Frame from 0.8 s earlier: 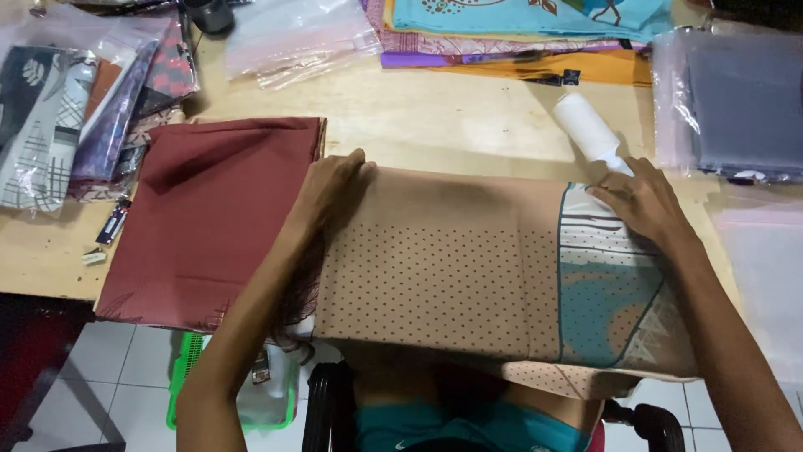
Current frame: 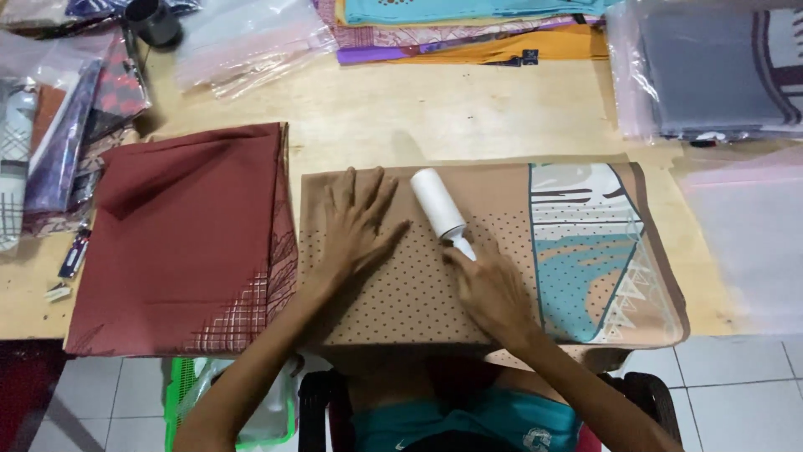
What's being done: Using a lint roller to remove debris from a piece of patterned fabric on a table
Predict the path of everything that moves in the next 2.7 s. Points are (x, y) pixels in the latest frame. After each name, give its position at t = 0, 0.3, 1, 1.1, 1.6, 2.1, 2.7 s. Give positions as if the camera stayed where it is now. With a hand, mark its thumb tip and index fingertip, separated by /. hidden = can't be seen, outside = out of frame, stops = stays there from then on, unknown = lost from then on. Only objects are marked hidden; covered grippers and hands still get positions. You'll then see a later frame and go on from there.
white lint roller: (443, 211) (537, 187) (581, 226) (511, 267) (521, 304) (659, 293) (447, 278)
left hand: (409, 222)/(396, 179) (405, 227)/(394, 178) (403, 225)/(391, 172) (403, 229)/(391, 174) (458, 336)/(461, 257) (451, 344)/(462, 271) (406, 370)/(384, 310)
right hand: (461, 267)/(439, 253) (534, 244)/(523, 238) (577, 304)/(558, 276) (529, 347)/(514, 311) (538, 373)/(539, 351) (650, 354)/(661, 344) (491, 329)/(491, 298)

